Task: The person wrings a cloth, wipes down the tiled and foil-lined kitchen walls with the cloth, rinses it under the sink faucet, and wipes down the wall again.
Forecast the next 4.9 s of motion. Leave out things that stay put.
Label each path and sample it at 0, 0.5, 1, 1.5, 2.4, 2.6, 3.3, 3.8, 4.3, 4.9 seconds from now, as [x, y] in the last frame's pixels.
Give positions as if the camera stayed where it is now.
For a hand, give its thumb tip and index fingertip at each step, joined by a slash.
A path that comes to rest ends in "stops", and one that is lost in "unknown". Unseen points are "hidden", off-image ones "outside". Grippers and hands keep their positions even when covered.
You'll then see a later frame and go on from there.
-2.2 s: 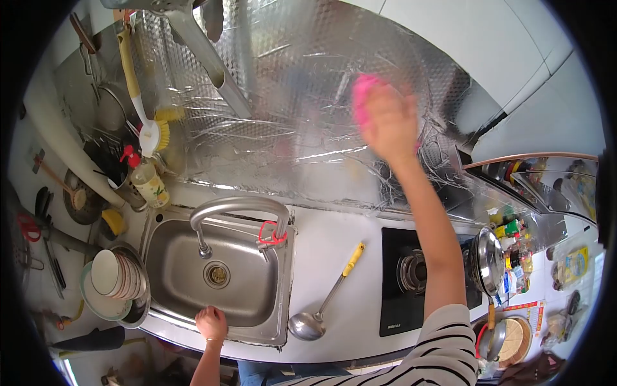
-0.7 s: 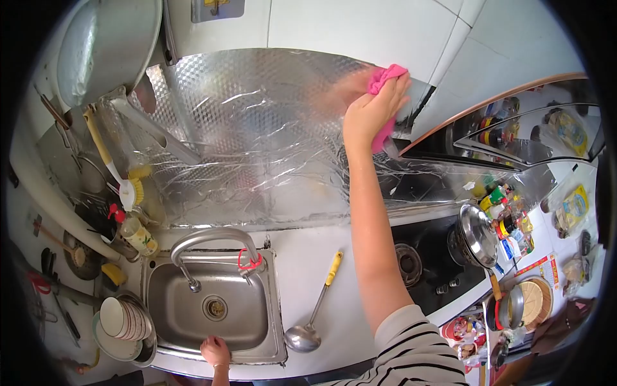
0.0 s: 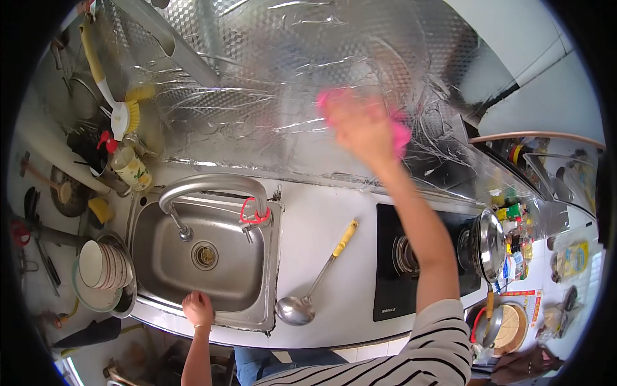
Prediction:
pink cloth: [362, 118] [312, 168] [264, 83] [287, 171] [222, 259] [198, 249] [198, 252] [197, 253] [201, 256] [204, 258]
left hand: [200, 294]/[201, 299] [202, 295]/[202, 298] [201, 294]/[201, 297] [200, 294]/[201, 298] [206, 268]/[214, 267] [195, 256]/[198, 250] [194, 244]/[197, 241] [184, 243]/[183, 241] [201, 257]/[200, 249] [188, 250]/[193, 248]
right hand: [339, 127]/[335, 105] [305, 174]/[288, 163] [273, 98]/[261, 75] [284, 180]/[268, 173] [233, 246]/[227, 234] [250, 235]/[243, 240] [237, 248]/[233, 256] [204, 242]/[203, 242] [204, 239]/[204, 240] [213, 232]/[212, 235]

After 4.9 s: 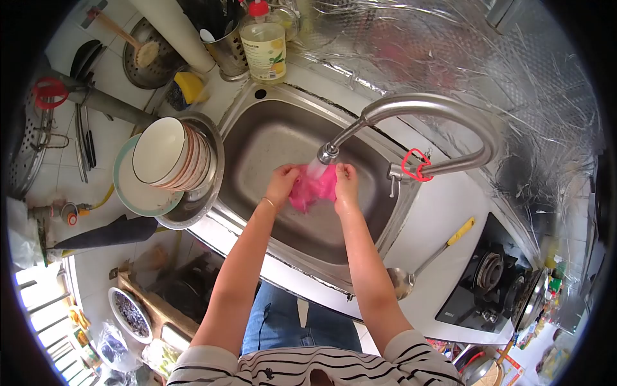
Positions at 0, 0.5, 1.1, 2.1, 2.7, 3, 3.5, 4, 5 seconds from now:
pink cloth: [313, 187] [320, 199] [311, 190] [315, 181] [310, 178] [320, 203] [307, 207] [314, 190] [300, 176]
left hand: [299, 172]/[304, 171] [312, 173]/[312, 176] [310, 160]/[309, 168] [316, 176]/[317, 169] [298, 155]/[299, 158] [318, 170]/[312, 177] [314, 162]/[310, 172] [313, 158]/[306, 165] [292, 170]/[287, 160]
right hand: [338, 164]/[334, 166] [322, 164]/[314, 169] [318, 166]/[312, 167] [325, 159]/[323, 159] [319, 175]/[316, 177] [320, 167]/[314, 173] [320, 170]/[313, 172] [316, 163]/[312, 165] [325, 167]/[313, 167]

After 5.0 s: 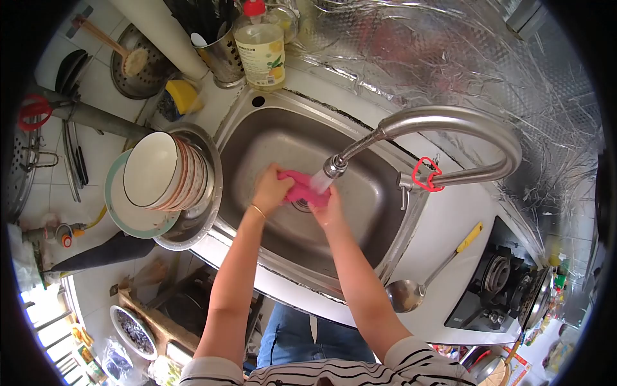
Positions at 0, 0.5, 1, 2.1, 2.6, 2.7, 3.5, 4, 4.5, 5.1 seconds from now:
pink cloth: [304, 188] [307, 193] [311, 198] [331, 194] [314, 199] [314, 199] [314, 196] [308, 193] [327, 191] [312, 191]
left hand: [295, 183]/[289, 171] [324, 182]/[319, 190] [308, 165]/[304, 173] [327, 188]/[322, 186] [314, 169]/[312, 176] [322, 179]/[319, 184] [305, 170]/[311, 173] [297, 186]/[298, 186] [325, 178]/[318, 179] [299, 168]/[297, 168]
right hand: [329, 177]/[316, 177] [312, 177]/[307, 182] [316, 176]/[310, 180] [329, 171]/[323, 181] [319, 177]/[309, 182] [322, 175]/[313, 180] [329, 175]/[314, 179] [330, 175]/[326, 180] [318, 173]/[317, 178] [328, 170]/[317, 174]

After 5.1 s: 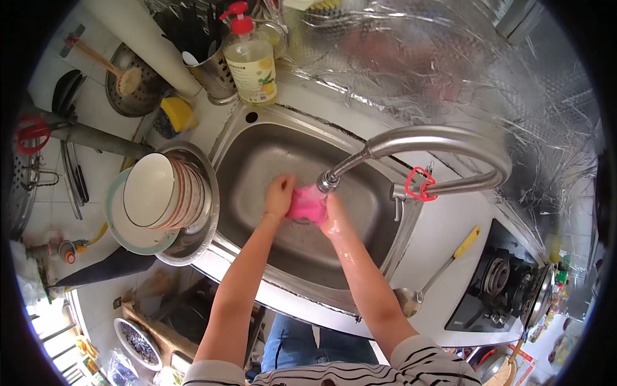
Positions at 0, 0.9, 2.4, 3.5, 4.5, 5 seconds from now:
pink cloth: [308, 204] [317, 203] [345, 200] [330, 226] [363, 247] [354, 262]
left hand: [295, 181]/[293, 181] [308, 210]/[319, 198] [308, 188]/[323, 188] [341, 208]/[343, 208] [393, 225]/[390, 238] [354, 202]/[349, 202]
right hand: [322, 183]/[312, 187] [325, 184]/[307, 186] [341, 209]/[342, 211] [304, 233]/[309, 236] [325, 267]/[340, 276] [317, 249]/[323, 244]

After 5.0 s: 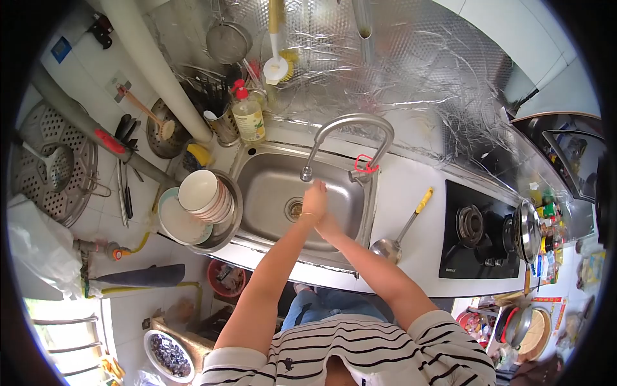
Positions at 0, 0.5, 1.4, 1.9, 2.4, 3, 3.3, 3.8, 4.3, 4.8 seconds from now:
pink cloth: [325, 200] [318, 206] [406, 200] [447, 162] [460, 114] [478, 12] hidden hidden [451, 73] [510, 85]
left hand: [324, 183]/[322, 187] [316, 207]/[311, 189] [403, 171]/[410, 163] [435, 128]/[439, 124] [455, 93]/[450, 86] [458, 14]/outside [398, 78]/[393, 74] [392, 120]/[394, 109] [376, 132]/[383, 114] [375, 132]/[385, 114]
right hand: [308, 219]/[312, 218] [308, 222]/[308, 205] [423, 174]/[404, 180] [469, 146]/[463, 149] [482, 112]/[482, 105] [455, 9]/outside unknown

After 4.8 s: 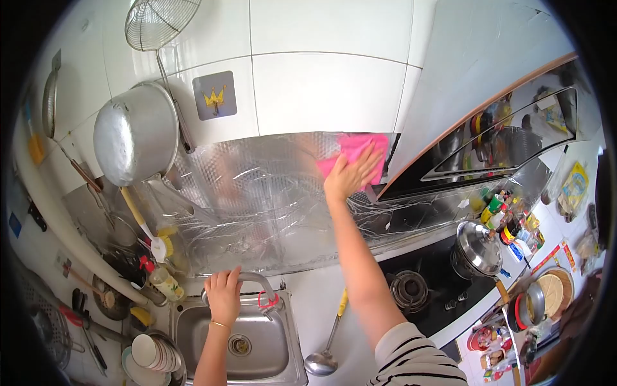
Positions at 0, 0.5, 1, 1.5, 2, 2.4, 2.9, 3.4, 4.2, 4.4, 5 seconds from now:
pink cloth: [358, 158] [357, 112] [268, 122] [249, 174] [258, 220] [207, 193] [173, 194] [224, 227] [277, 256] [281, 239] [320, 247]
aluminum saucepan with long handle: [137, 135] [137, 135] [137, 135] [137, 135] [143, 146] [133, 151] [128, 155] [141, 166] [154, 197] [139, 169] [139, 169]
left hand: [239, 286]/[238, 270] [239, 284]/[237, 269] [239, 285]/[238, 269] [238, 285]/[237, 270] [203, 215]/[189, 214] [185, 234]/[174, 239] [184, 235]/[170, 238] [187, 227]/[174, 228] [195, 223]/[179, 217] [196, 242]/[175, 232] [339, 330]/[330, 328]
right hand: [343, 148]/[376, 139] [328, 107]/[361, 90] [246, 148]/[238, 120] [243, 192]/[223, 179] [256, 231]/[236, 223] [208, 211]/[186, 203] [173, 209]/[152, 201] [203, 253]/[190, 246] [276, 267]/[259, 266] [281, 248]/[263, 244] [319, 256]/[302, 252]

